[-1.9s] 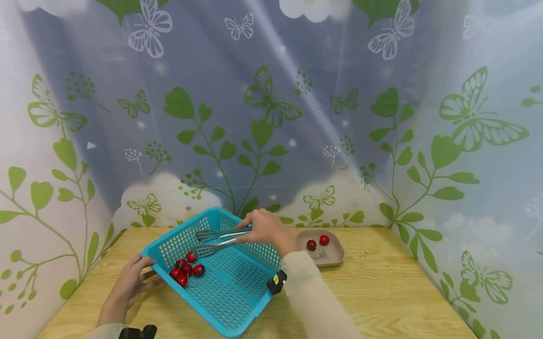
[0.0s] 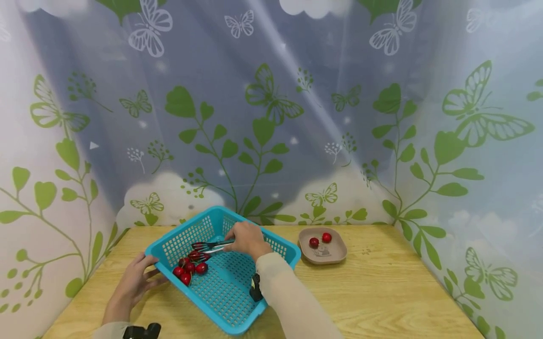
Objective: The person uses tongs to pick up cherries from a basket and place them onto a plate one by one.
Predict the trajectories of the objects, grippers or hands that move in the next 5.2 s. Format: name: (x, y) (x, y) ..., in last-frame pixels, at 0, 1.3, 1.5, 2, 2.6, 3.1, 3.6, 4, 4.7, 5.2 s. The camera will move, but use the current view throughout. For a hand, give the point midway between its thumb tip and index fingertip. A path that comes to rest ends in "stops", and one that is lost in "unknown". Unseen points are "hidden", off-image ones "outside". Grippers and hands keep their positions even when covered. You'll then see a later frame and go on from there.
metal tongs: (216, 247) (212, 248) (209, 248) (211, 241) (209, 232) (215, 229) (223, 229) (234, 230) (252, 232) (232, 234)
red cherry: (194, 255) (191, 257) (188, 255) (189, 248) (184, 238) (189, 235) (195, 235) (206, 235) (191, 256) (191, 256)
right hand: (227, 242) (224, 243) (223, 241) (224, 235) (224, 227) (229, 224) (237, 225) (248, 226) (264, 229) (245, 230)

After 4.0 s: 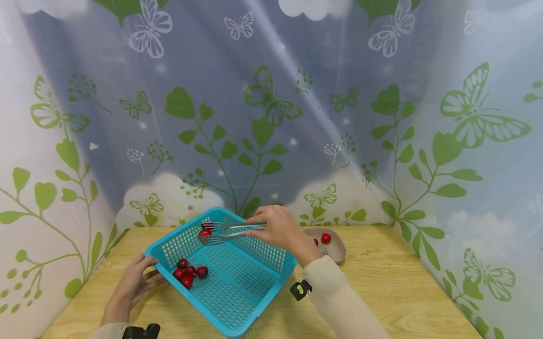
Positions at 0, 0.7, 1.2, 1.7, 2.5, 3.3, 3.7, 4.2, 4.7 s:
metal tongs: (233, 231) (251, 233) (232, 235) (226, 251) (216, 256) (217, 236) (240, 229) (283, 229) (324, 233)
red cherry: (205, 235) (190, 256) stops
red cherry: (202, 271) (202, 271) (202, 271) (202, 271) (201, 271) (194, 247) (212, 235) (253, 230) (293, 231)
right hand: (247, 226) (263, 229) (245, 230) (237, 243) (229, 245) (230, 228) (254, 223) (295, 225) (334, 232)

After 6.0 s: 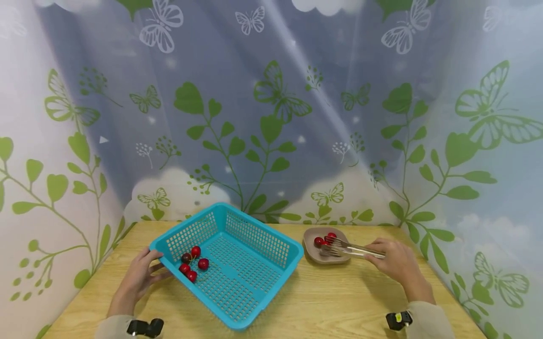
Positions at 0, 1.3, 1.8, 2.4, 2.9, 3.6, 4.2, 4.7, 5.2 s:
metal tongs: (353, 250) (348, 243) (341, 241) (313, 235) (292, 233) (260, 234) (229, 239) (222, 249) (220, 250)
red cherry: (328, 241) (327, 252) stops
right hand: (360, 248) (356, 243) (348, 240) (321, 234) (302, 230) (271, 228) (242, 229) (236, 239) (234, 243)

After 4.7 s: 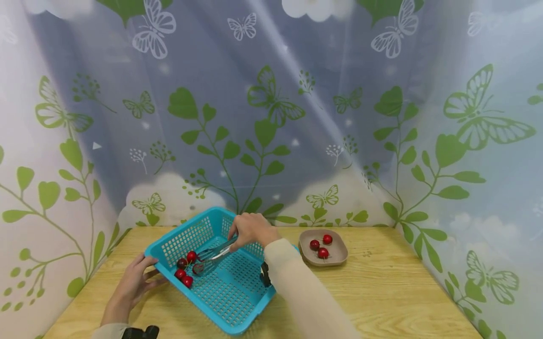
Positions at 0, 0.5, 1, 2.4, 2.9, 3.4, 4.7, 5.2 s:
metal tongs: (218, 253) (215, 254) (215, 251) (236, 234) (250, 230) (273, 233) (329, 240) (335, 241)
red cherry: (198, 268) (198, 267) (197, 265) (210, 242) (222, 237) (244, 237) (297, 236) (305, 235)
right hand: (231, 242) (230, 246) (228, 242) (249, 227) (263, 227) (284, 229) (336, 238) (343, 240)

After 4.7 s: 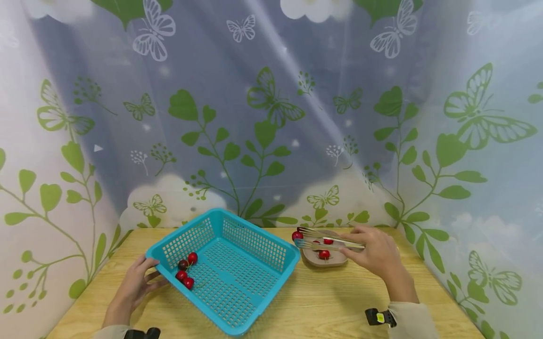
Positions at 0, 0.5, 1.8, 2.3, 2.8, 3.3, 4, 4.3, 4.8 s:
metal tongs: (329, 240) (336, 242) (340, 251) (340, 250) (337, 245) (323, 235) (279, 231) (266, 230) (248, 234)
red cherry: (298, 236) (305, 236) (313, 248) (312, 252) stops
right hand: (337, 239) (344, 241) (345, 251) (346, 250) (342, 244) (328, 234) (288, 228) (276, 227) (258, 229)

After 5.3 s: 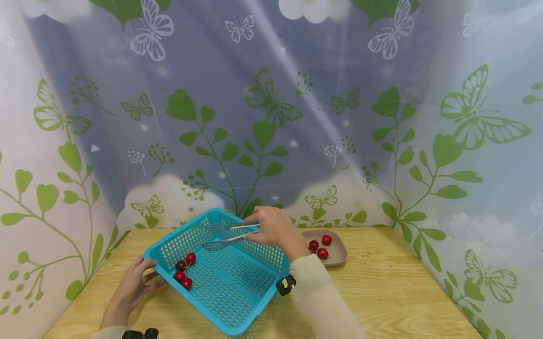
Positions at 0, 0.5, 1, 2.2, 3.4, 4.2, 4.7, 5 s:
metal tongs: (233, 234) (223, 236) (212, 241) (201, 258) (199, 245) (212, 237) (236, 234) (254, 234)
red cherry: (190, 258) (190, 258) (190, 258) (188, 258) (213, 255) stops
dark red cherry: (181, 266) (181, 266) (181, 266) (183, 267) (179, 251) (187, 241) (207, 235) (225, 234)
right hand: (245, 228) (236, 230) (224, 233) (213, 249) (213, 238) (228, 231) (249, 231) (265, 232)

